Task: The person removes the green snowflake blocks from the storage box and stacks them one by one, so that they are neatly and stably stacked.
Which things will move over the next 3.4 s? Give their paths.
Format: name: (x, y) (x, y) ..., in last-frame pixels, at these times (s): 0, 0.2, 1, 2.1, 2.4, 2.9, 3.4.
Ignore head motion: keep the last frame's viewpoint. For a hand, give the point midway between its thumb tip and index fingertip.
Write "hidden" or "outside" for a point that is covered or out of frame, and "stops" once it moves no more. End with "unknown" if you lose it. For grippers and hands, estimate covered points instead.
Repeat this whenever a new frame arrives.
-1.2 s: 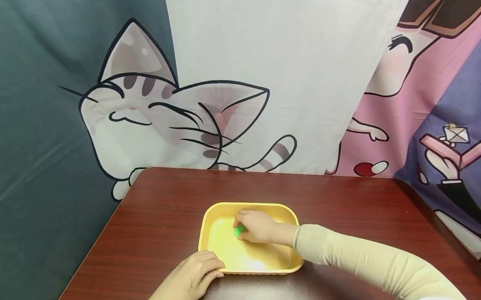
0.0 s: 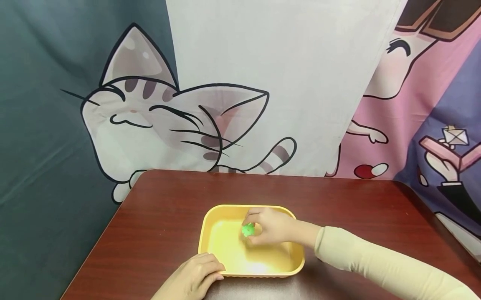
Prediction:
green snowflake block: (248, 230) (257, 224) (322, 233) (324, 250) stops
right hand: (246, 235) (255, 228) (319, 237) (322, 254) (322, 254) (322, 252) (325, 245)

